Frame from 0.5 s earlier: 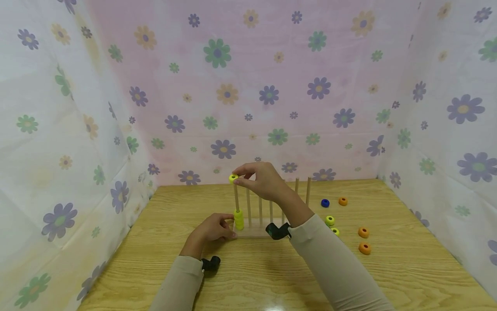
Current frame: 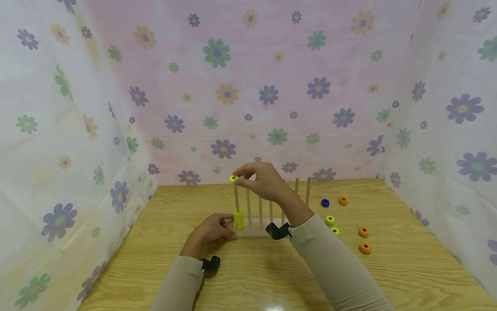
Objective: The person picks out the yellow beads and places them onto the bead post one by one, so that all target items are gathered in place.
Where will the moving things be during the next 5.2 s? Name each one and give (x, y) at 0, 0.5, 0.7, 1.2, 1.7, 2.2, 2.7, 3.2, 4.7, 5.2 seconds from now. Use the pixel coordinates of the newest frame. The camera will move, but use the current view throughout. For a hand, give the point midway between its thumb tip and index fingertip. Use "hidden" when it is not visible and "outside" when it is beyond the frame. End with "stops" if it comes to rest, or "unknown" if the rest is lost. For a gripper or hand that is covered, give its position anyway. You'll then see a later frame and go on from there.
yellow bead: (234, 179) (234, 180) (233, 180) (238, 208) stops
right hand: (238, 180) (238, 181) (238, 182) (238, 181) (239, 180) (245, 178) (260, 180) (276, 185) (327, 201) (334, 209)

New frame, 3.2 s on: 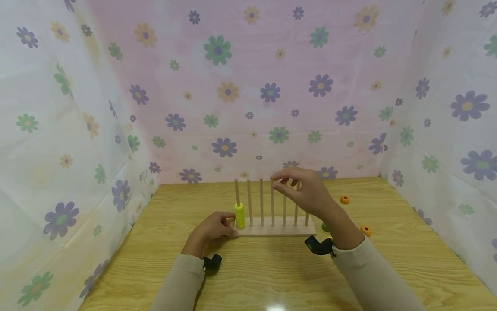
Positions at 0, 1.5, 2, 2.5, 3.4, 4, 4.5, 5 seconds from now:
right hand: (277, 184) (329, 200) (336, 208) (336, 215) (337, 219) (336, 218) (335, 215) (334, 211)

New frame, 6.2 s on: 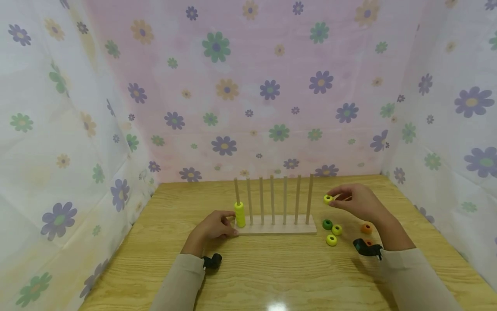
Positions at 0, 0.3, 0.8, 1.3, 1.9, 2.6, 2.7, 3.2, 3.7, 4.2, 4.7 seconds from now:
yellow bead: (328, 199) (326, 194) (326, 184) (323, 177) (318, 170) (307, 170) (304, 170) (297, 170) (287, 170) (276, 171) (265, 173)
right hand: (333, 200) (332, 194) (331, 186) (329, 178) (324, 171) (313, 171) (310, 171) (303, 172) (292, 172) (281, 173) (270, 175)

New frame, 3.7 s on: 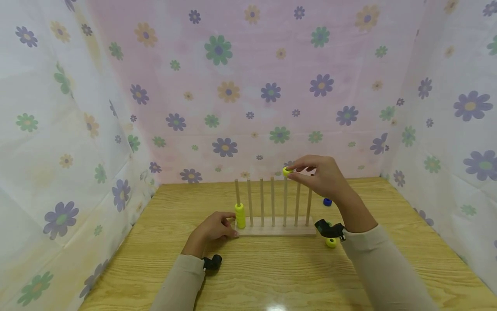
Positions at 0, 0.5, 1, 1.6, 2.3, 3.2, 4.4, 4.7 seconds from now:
yellow bead: (287, 172) (277, 172) (266, 174) (256, 175) (247, 177) (241, 179) (237, 178) (237, 178)
right hand: (293, 173) (282, 174) (270, 176) (261, 177) (254, 180) (249, 183) (245, 182) (244, 182)

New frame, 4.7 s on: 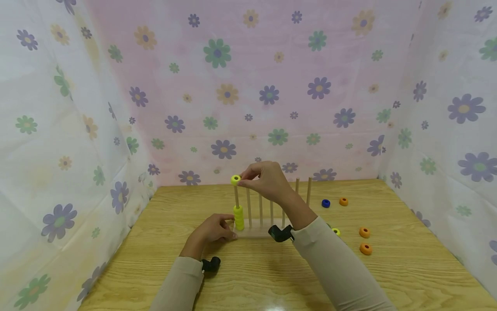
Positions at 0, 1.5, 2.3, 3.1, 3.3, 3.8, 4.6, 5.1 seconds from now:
yellow bead: (236, 180) (238, 204) stops
right hand: (243, 184) (255, 183) (274, 184) (293, 183) (291, 184) (292, 185) (306, 186) (313, 192)

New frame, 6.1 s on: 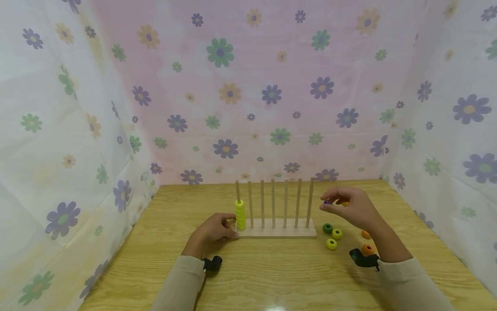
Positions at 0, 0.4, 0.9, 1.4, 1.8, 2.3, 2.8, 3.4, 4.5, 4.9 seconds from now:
yellow bead: (337, 234) (337, 234) (337, 234) (337, 234) (337, 234) (337, 234) (336, 233) (337, 231) (334, 223) (333, 219)
right hand: (327, 204) (335, 213) (342, 223) (343, 230) (343, 233) (341, 234) (342, 234) (342, 232) (339, 223) (337, 220)

